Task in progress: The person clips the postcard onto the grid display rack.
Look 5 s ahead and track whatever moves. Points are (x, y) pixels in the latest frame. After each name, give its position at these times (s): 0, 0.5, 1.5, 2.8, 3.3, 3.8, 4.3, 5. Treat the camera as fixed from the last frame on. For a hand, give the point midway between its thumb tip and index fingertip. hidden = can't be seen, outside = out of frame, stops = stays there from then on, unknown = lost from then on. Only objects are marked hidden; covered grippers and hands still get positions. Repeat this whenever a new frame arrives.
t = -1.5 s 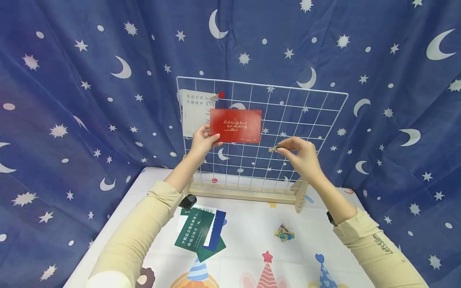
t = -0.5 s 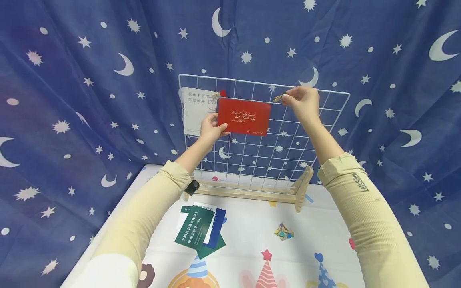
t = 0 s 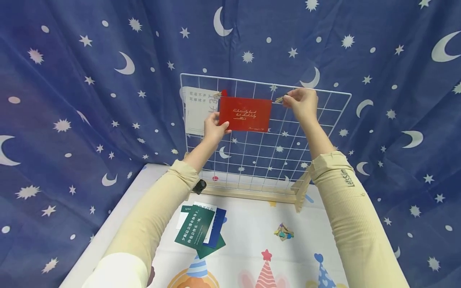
left hand: (227, 119) (230, 118) (225, 116) (219, 126) (218, 126) (216, 130) (211, 140) (202, 157)
right hand: (284, 96) (276, 96) (278, 95) (285, 105) (289, 115) (295, 126) (299, 140) (300, 157)

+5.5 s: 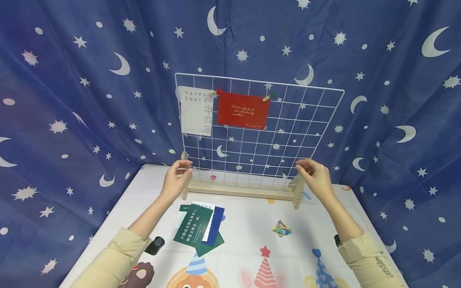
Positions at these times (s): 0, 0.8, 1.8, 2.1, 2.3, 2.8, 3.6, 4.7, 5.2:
green postcard with white Chinese text: (193, 226) (193, 226) (193, 226) (194, 225) (196, 224) (197, 222) (201, 220) (200, 226) (196, 218)
left hand: (191, 166) (183, 194) (186, 216) (187, 219) (189, 225) (190, 230) (192, 228) (188, 226) (186, 227)
right hand: (296, 165) (294, 182) (293, 200) (292, 205) (291, 208) (286, 212) (287, 213) (286, 218) (286, 220)

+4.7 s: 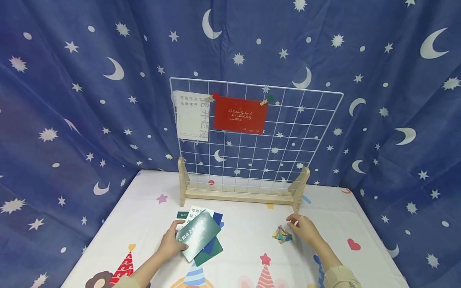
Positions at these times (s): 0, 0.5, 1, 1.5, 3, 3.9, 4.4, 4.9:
green postcard with white Chinese text: (198, 235) (194, 227) (196, 227) (199, 226) (198, 224) (196, 221) (196, 220) (205, 214)
wooden clip with purple heart: hidden hidden hidden hidden (278, 230) (285, 211) (288, 207) (295, 211)
left hand: (185, 234) (183, 236) (185, 238) (186, 232) (184, 223) (182, 222) (184, 222) (190, 217)
right hand: (287, 223) (287, 226) (285, 228) (284, 230) (281, 234) (287, 218) (285, 207) (293, 205)

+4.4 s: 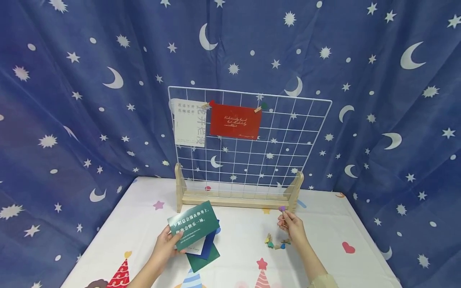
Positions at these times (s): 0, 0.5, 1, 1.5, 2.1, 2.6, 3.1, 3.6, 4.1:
green postcard with white Chinese text: (193, 226) (201, 219) (207, 210) (219, 199) (237, 189) (248, 178) (258, 173) (268, 166) (274, 151)
wooden clip with purple heart: (283, 211) (290, 215) (287, 217) (287, 220) (279, 224) (280, 219) (282, 215) (297, 201) (302, 184)
left hand: (181, 228) (187, 222) (192, 215) (205, 205) (219, 195) (230, 184) (239, 177) (247, 169) (254, 154)
right hand: (281, 211) (288, 209) (281, 214) (282, 219) (280, 222) (280, 220) (284, 215) (298, 201) (305, 184)

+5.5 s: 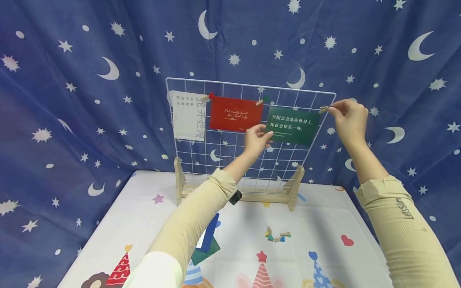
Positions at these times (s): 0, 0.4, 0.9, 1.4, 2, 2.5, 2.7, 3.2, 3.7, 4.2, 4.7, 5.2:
left hand: (271, 130) (272, 131) (274, 131) (271, 131) (268, 132) (267, 136) (266, 136) (264, 136) (261, 140) (265, 144) (263, 148) (252, 156)
right hand: (330, 107) (329, 104) (327, 101) (325, 100) (319, 102) (323, 100) (327, 100) (329, 106) (330, 116) (328, 108) (328, 104) (326, 116)

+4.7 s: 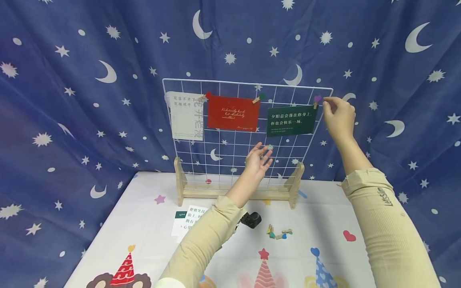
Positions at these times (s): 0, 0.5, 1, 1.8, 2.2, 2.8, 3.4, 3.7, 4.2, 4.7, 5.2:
left hand: (262, 145) (251, 154) (238, 157) (213, 157) (201, 162) (183, 168) (178, 181) (180, 189) (183, 203) (188, 213) (187, 217)
right hand: (325, 99) (324, 111) (324, 122) (318, 137) (314, 144) (308, 158) (305, 172) (302, 179) (297, 188) (288, 199) (285, 210)

